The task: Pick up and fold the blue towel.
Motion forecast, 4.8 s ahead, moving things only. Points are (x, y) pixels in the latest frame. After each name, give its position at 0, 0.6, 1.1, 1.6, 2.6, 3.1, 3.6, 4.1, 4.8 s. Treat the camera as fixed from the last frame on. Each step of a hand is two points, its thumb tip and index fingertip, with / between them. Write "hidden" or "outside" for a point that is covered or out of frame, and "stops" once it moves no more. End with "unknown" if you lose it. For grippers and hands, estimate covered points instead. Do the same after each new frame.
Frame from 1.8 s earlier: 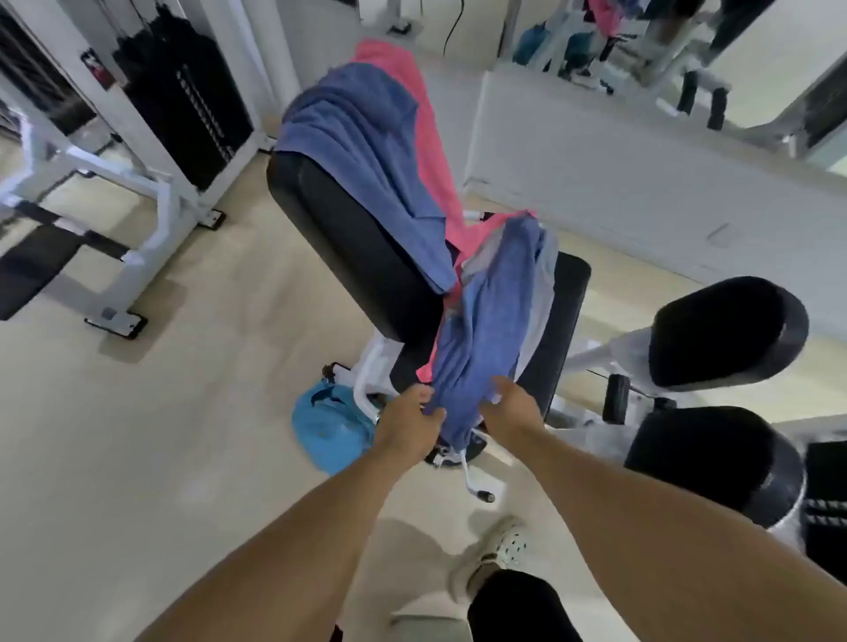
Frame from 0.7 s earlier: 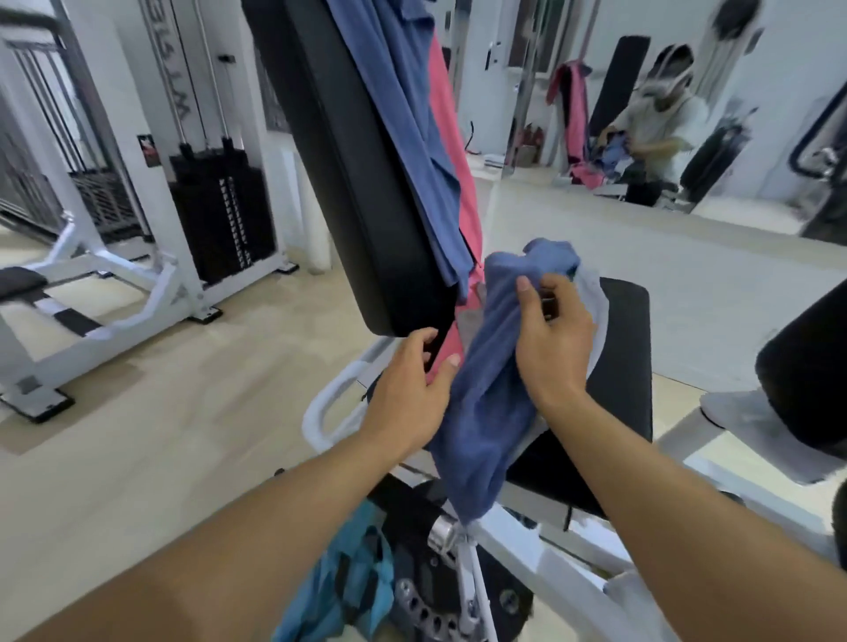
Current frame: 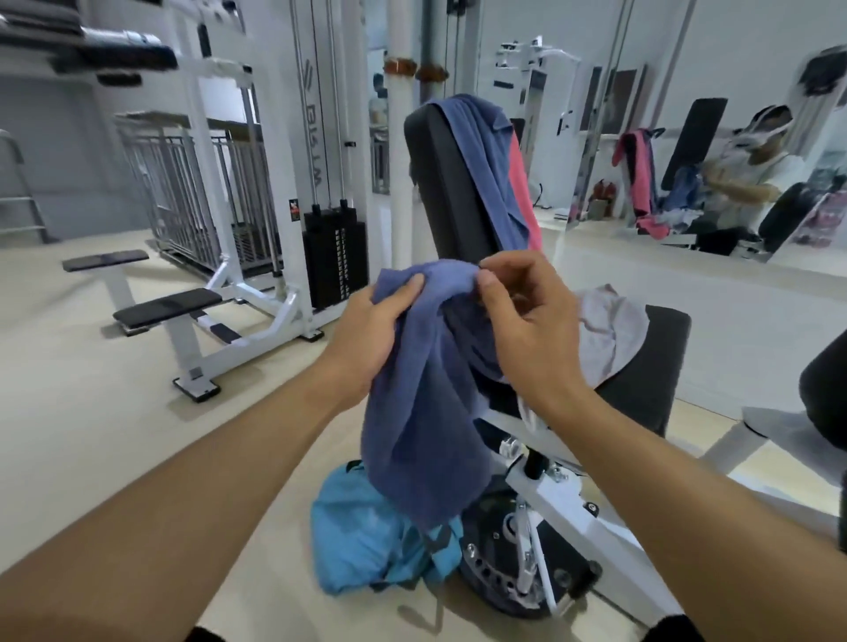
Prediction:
blue towel: (427, 384) (341, 437) (344, 488) (378, 486) (393, 489) (404, 477) (394, 490) (408, 503) (396, 497)
left hand: (415, 277)/(436, 278) (307, 354)/(323, 357) (307, 402)/(316, 414) (362, 442)/(358, 462) (379, 433)/(377, 439) (420, 455)/(409, 420) (385, 430)/(387, 422) (408, 456)/(408, 446) (399, 451)/(394, 441)
right hand: (483, 275)/(478, 270) (369, 422)/(358, 439) (370, 456)/(370, 486) (406, 458)/(408, 479) (398, 471)/(382, 441) (416, 449)/(399, 408) (403, 465)/(403, 444) (413, 441)/(403, 451) (412, 451)/(395, 432)

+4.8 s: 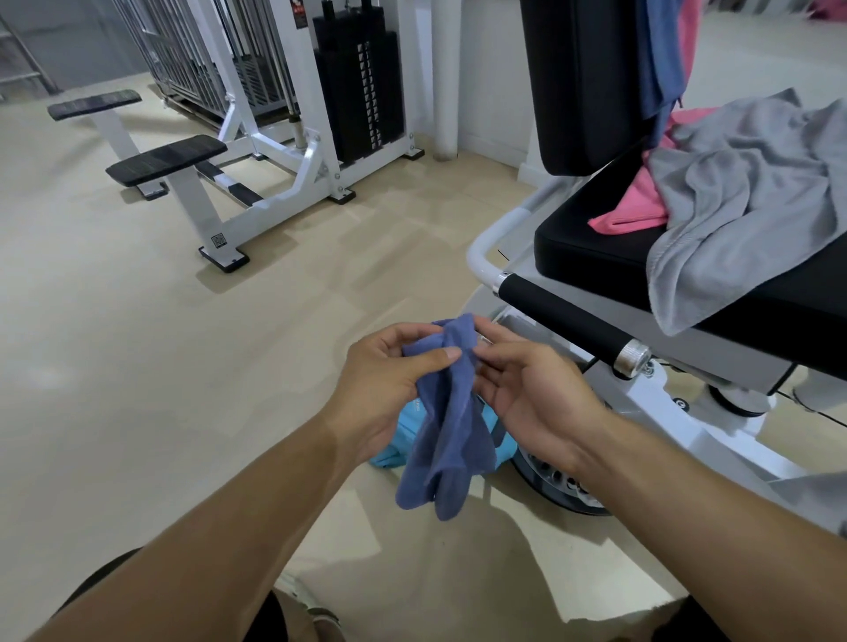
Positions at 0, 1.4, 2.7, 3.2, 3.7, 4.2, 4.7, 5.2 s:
blue towel: (449, 417) (474, 473) (459, 415) (473, 441) (473, 432) (372, 397) (368, 400) (401, 408)
left hand: (454, 354)/(445, 338) (460, 350)/(466, 350) (430, 335)/(451, 317) (436, 349)/(454, 323) (441, 345)/(455, 333) (330, 292)/(348, 272) (269, 300)/(284, 285) (285, 334)/(296, 327)
right hand: (473, 355)/(447, 325) (482, 329)/(482, 342) (455, 342)/(444, 337) (451, 339)/(463, 349) (444, 347)/(462, 350) (424, 427)/(441, 421) (464, 412)/(471, 390) (504, 378)/(512, 380)

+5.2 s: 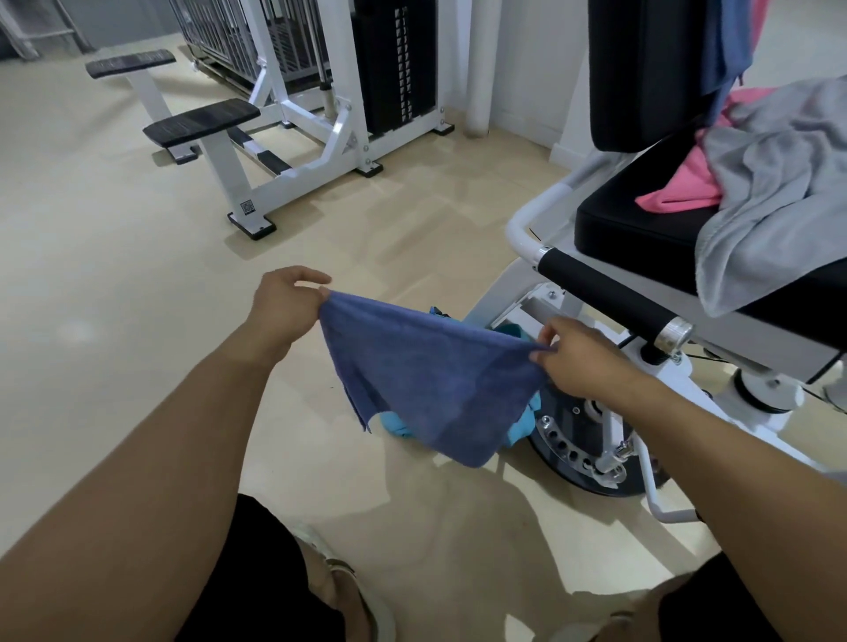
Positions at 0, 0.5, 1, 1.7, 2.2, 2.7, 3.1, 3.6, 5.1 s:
blue towel: (431, 375) (428, 382) (470, 400) (471, 408) (432, 377) (460, 396) (464, 401) (449, 412) (420, 378)
left hand: (324, 296)/(334, 290) (381, 299)/(388, 288) (459, 326)/(467, 317) (469, 360)/(475, 320) (418, 321)/(428, 293) (422, 342)/(425, 335) (416, 348)/(422, 340) (424, 343)/(417, 341) (372, 296)/(387, 289)
right hand: (534, 352)/(542, 355) (476, 368)/(456, 365) (473, 341)/(479, 342) (477, 346)/(482, 348) (480, 370)/(491, 367) (501, 365)/(510, 349) (491, 379)/(511, 370) (459, 419)/(481, 394) (473, 400)/(486, 398)

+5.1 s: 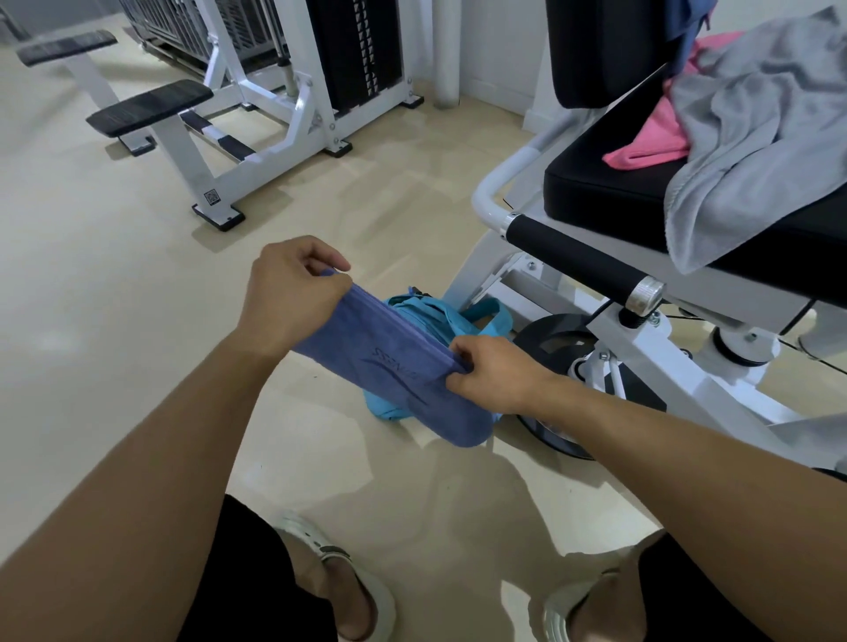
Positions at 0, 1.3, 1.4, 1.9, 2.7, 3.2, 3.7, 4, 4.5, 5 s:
blue towel: (393, 360) (399, 382) (402, 379) (408, 374) (406, 369) (407, 369) (416, 367) (422, 363) (420, 374) (420, 380)
left hand: (334, 279)/(349, 270) (432, 345)/(408, 370) (434, 314)/(419, 345) (432, 358)/(442, 334) (425, 314)/(429, 315) (423, 311)/(428, 311) (419, 278)/(442, 309) (430, 314)/(440, 300) (433, 314)/(442, 313) (436, 322)/(447, 318)
right hand: (450, 378)/(464, 375) (450, 348)/(459, 325) (443, 350)/(447, 322) (451, 321)/(463, 315) (451, 322)/(456, 324) (453, 329)/(456, 327) (468, 319)/(446, 306) (458, 305)/(445, 304) (447, 317)/(446, 317) (447, 325)/(451, 327)

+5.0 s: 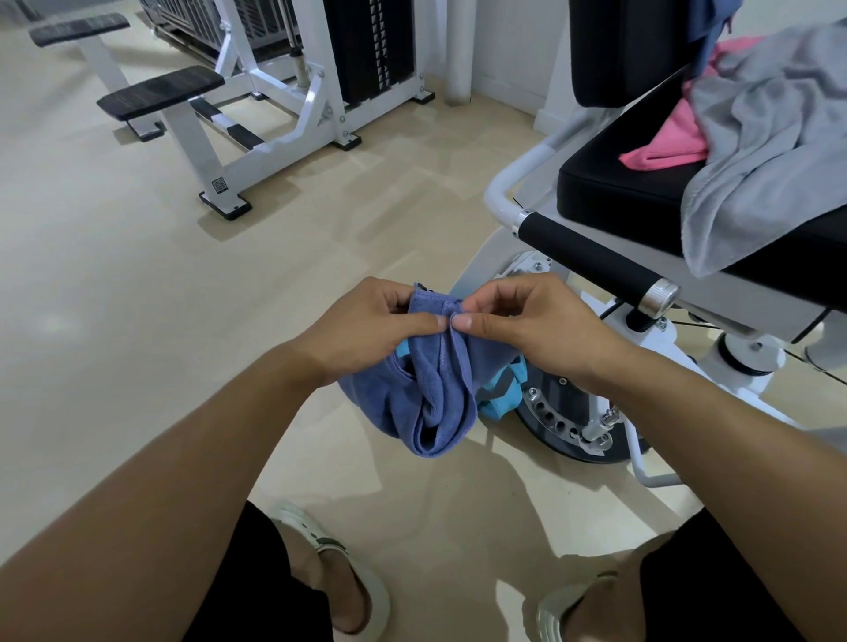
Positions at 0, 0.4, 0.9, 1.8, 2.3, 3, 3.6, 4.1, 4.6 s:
blue towel: (427, 375) (427, 379) (434, 380) (430, 379) (416, 364) (427, 372) (428, 339) (438, 373) (457, 386)
left hand: (446, 317)/(456, 313) (443, 319)/(455, 316) (433, 312)/(445, 325) (440, 307)/(445, 332) (388, 269)/(376, 304) (370, 356)/(315, 365) (340, 309)/(332, 313) (409, 306)/(407, 319) (456, 296)/(438, 318)
right hand: (457, 320)/(460, 322) (456, 326)/(462, 326) (456, 315)/(456, 311) (456, 311)/(458, 310) (499, 295)/(493, 298) (526, 284)/(525, 317) (548, 287)/(544, 302) (480, 301)/(489, 319) (445, 306)/(452, 316)

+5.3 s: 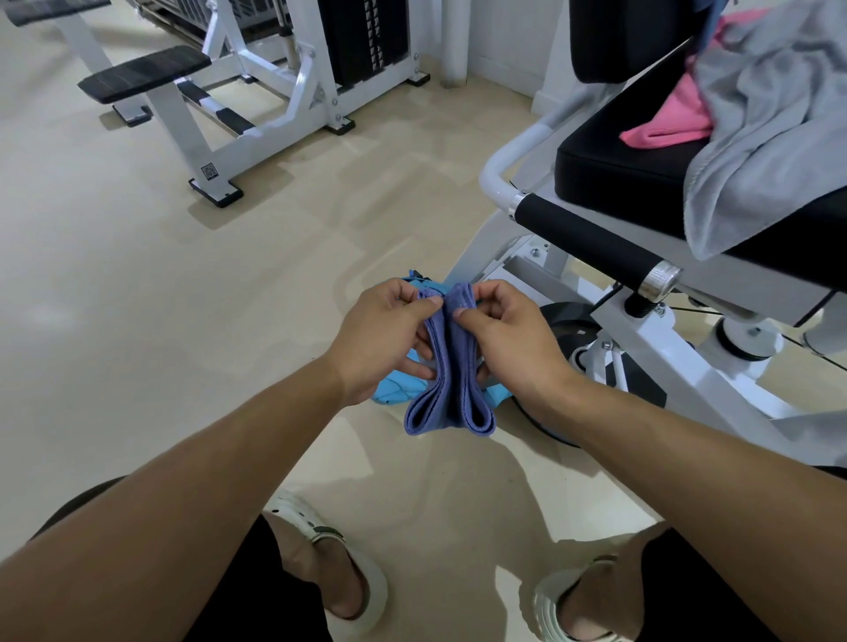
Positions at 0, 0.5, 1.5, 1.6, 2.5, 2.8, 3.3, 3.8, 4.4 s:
blue towel: (450, 364) (456, 373) (424, 359) (428, 362) (451, 377) (451, 380) (449, 366) (461, 354) (457, 360)
left hand: (439, 298)/(430, 311) (439, 295)/(442, 318) (429, 316)/(401, 314) (433, 313)/(409, 307) (419, 351)/(429, 342) (410, 356)/(434, 344) (403, 342)/(432, 345) (445, 311)/(434, 309) (415, 299)/(410, 303)
right hand: (458, 306)/(457, 300) (422, 347)/(446, 302) (473, 372)/(476, 344) (475, 376)/(478, 346) (465, 361)/(463, 326) (477, 362)/(456, 326) (450, 398)/(444, 332) (461, 348)/(433, 312) (471, 360)/(460, 343)

